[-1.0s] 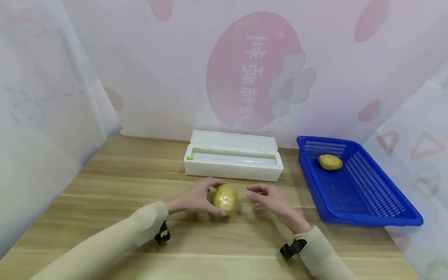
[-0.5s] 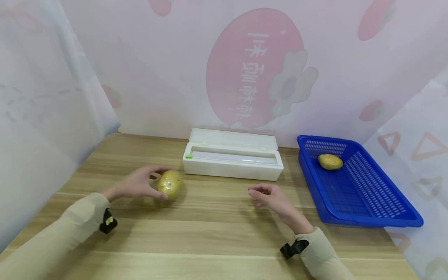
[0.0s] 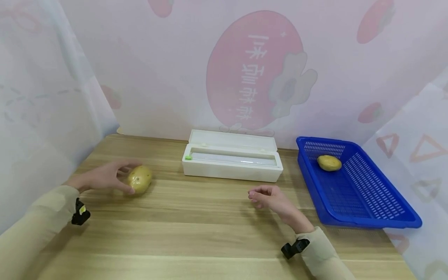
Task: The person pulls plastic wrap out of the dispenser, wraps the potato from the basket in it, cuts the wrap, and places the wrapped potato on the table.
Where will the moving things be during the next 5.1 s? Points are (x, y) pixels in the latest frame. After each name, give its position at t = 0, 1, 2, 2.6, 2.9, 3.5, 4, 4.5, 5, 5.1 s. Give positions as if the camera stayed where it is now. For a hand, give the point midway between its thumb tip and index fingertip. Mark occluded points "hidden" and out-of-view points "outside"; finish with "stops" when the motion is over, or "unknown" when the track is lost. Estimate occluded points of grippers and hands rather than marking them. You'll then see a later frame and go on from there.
left hand: (132, 176) (156, 160) (188, 155) (189, 158) (189, 157) (189, 155) (188, 156) (189, 156) (186, 149) (187, 147)
right hand: (241, 193) (260, 171) (264, 162) (261, 162) (263, 161) (262, 163) (263, 160) (263, 162) (264, 153) (266, 152)

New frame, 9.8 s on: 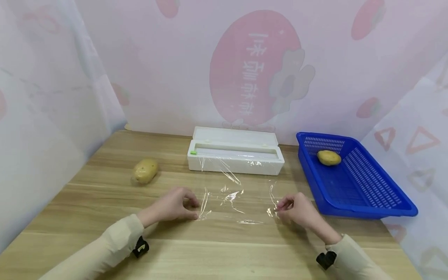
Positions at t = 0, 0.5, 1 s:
right hand: (270, 210) (280, 182) (318, 140)

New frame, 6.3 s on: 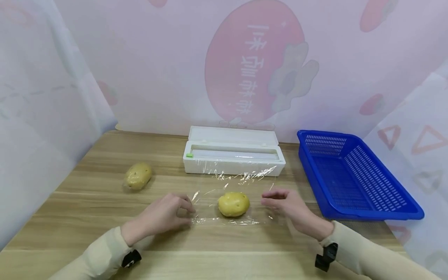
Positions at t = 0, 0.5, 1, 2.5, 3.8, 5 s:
yellow potato: (233, 204) (233, 204) (233, 204) (235, 207) (232, 190) (237, 182)
clear plastic wrap sheet: (234, 193) (234, 194) (235, 193) (239, 189) (237, 178) (240, 178)
left hand: (186, 218) (183, 226) (182, 218) (227, 208) (220, 185) (228, 180)
right hand: (253, 198) (269, 222) (272, 222) (268, 208) (231, 185) (241, 173)

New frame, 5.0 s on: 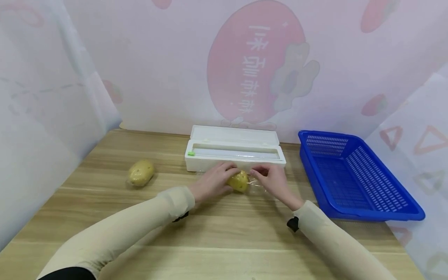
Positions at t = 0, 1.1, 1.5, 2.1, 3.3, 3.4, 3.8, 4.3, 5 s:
yellow potato: (237, 181) (239, 175) (240, 173) (240, 173) (239, 172) (240, 172) (239, 172) (239, 175) (237, 177)
right hand: (242, 172) (233, 178) (234, 176) (235, 175) (237, 174) (237, 174) (237, 174) (236, 178) (235, 181)

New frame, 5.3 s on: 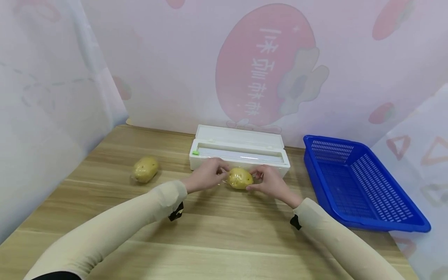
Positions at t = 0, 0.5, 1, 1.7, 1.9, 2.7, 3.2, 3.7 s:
clear plastic wrap sheet: (239, 174) (237, 174) (222, 176) stops
green slide cutter: (195, 152) (195, 152) (195, 152) (195, 153) (195, 153) (199, 154) (204, 155) (242, 159)
left hand: (221, 172) (196, 151) (195, 155) stops
right hand: (239, 182) (237, 181) (227, 169) (191, 154) (189, 155) (193, 155) (199, 156) (235, 160)

